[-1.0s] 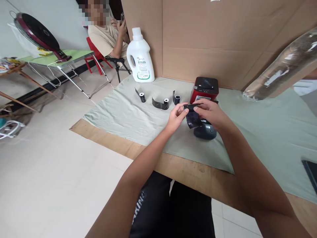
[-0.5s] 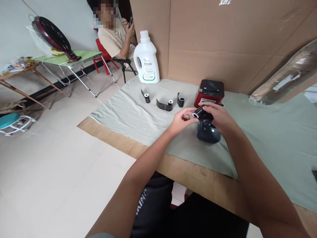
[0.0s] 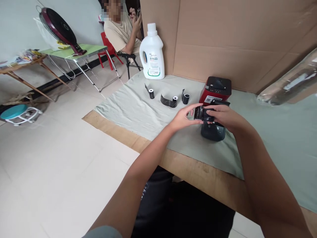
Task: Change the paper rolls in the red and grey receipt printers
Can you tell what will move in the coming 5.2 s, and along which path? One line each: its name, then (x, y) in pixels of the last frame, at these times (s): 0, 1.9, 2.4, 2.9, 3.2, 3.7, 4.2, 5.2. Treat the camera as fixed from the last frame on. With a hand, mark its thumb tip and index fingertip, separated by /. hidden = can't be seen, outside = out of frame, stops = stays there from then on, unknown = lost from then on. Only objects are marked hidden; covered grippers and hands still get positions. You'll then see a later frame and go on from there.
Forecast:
grey receipt printer: (213, 129) (216, 112) (216, 122) (216, 118) (216, 116) (214, 129) stops
black paper roll: (201, 114) (164, 81) (159, 91) stops
black paper roll: (174, 102) (174, 102) (174, 102) (175, 101) (179, 100) (219, 111) (222, 113) (216, 119)
left hand: (204, 123)/(204, 105) (207, 116)/(208, 111) (213, 126)/(215, 113) unknown
right hand: (204, 111)/(199, 111) (161, 83)/(164, 79) (158, 94)/(160, 89) (175, 100)/(174, 101) (178, 101)/(177, 97) (224, 120)/(231, 116) (226, 123)/(227, 118) (218, 121)/(214, 118)

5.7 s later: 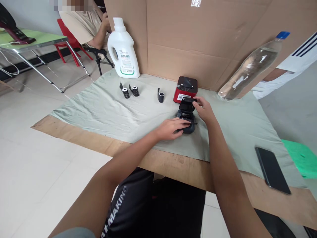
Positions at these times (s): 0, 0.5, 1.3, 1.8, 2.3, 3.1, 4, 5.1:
grey receipt printer: (186, 122) (186, 124) (186, 123) (184, 121) (210, 100) (210, 103) stops
red receipt printer: (186, 90) (186, 90) (186, 90) (186, 90) (186, 90) (186, 90) (184, 116) (185, 116)
left hand: (182, 130)/(191, 127) (176, 124)/(179, 127) (173, 123)/(178, 125) (173, 121)/(177, 114) (176, 124)/(178, 117) (183, 98)/(183, 85) (170, 134)/(171, 113) (174, 115)/(174, 101)
right hand: (193, 103)/(192, 100) (193, 118)/(191, 113) (191, 120)/(189, 113) (175, 128)/(195, 114) (200, 105)/(213, 97) (183, 97)/(196, 84) (182, 128)/(198, 112) (186, 128)/(198, 114)

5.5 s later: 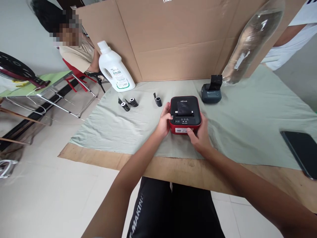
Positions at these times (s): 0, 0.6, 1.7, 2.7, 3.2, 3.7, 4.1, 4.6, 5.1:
black paper roll: hidden (184, 115) hidden (139, 93) (127, 92) (136, 98) (143, 103) stops
left hand: (173, 117)/(170, 101) (175, 112)/(179, 116) unknown

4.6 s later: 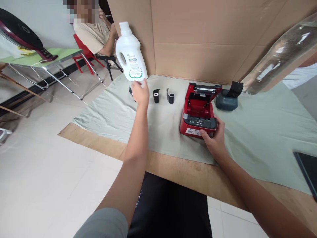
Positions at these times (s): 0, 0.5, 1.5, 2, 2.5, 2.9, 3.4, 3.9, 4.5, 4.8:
red receipt printer: (199, 118) (198, 117) (198, 122) (198, 122) (204, 120) (206, 120) (205, 118) (202, 118) (204, 88) (202, 90)
black paper roll: (132, 93) (134, 95) (204, 108) (198, 113) (202, 115) (203, 112) hidden hidden hidden hidden
left hand: (146, 84)/(142, 85) (138, 96)/(133, 94) (211, 102)/(212, 98) (196, 120)/(196, 113) (195, 116)/(197, 119) (199, 108)/(198, 114) (191, 108)/(191, 98) (189, 111)/(193, 104) (192, 81)/(198, 84) (188, 87)/(189, 85)
right hand: (199, 130)/(212, 116) (199, 130)/(213, 116) (206, 108)/(201, 107) (197, 113)/(194, 114) (216, 89)/(211, 91) (215, 81)/(209, 91) (214, 90)/(208, 107) (211, 117)/(216, 105) (198, 99)/(207, 86) (206, 99)/(219, 88)

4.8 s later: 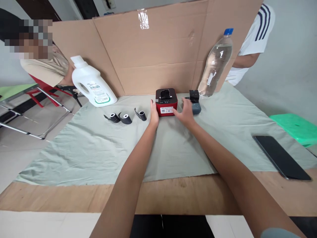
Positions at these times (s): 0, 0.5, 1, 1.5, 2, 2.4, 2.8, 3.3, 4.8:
grey receipt printer: (195, 106) (191, 111) (178, 160) (177, 161) (179, 154) (177, 152) (176, 153) (177, 154) (184, 157)
left hand: (155, 101)/(157, 99) (164, 120)/(161, 112) (170, 141)/(173, 129) (170, 141)/(173, 136) (169, 136)/(172, 137) (169, 140)/(171, 142) (170, 138)/(170, 140) (169, 136)/(169, 139) (173, 138)/(179, 142)
right hand: (174, 109)/(181, 97) (184, 113)/(201, 103) (172, 143)/(194, 126) (174, 148)/(191, 131) (174, 149)/(192, 131) (175, 152)/(191, 132) (174, 151)/(192, 132) (174, 151)/(191, 133) (198, 131)/(189, 121)

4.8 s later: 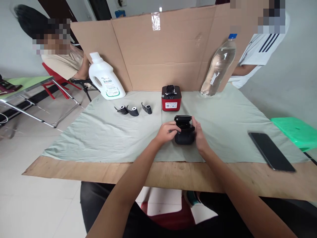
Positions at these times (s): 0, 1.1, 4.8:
left hand: (175, 130)/(181, 133) (174, 128)/(179, 131) (168, 131)/(159, 138)
right hand: (198, 124)/(191, 116) (186, 125)/(181, 125) (189, 124)/(185, 121)

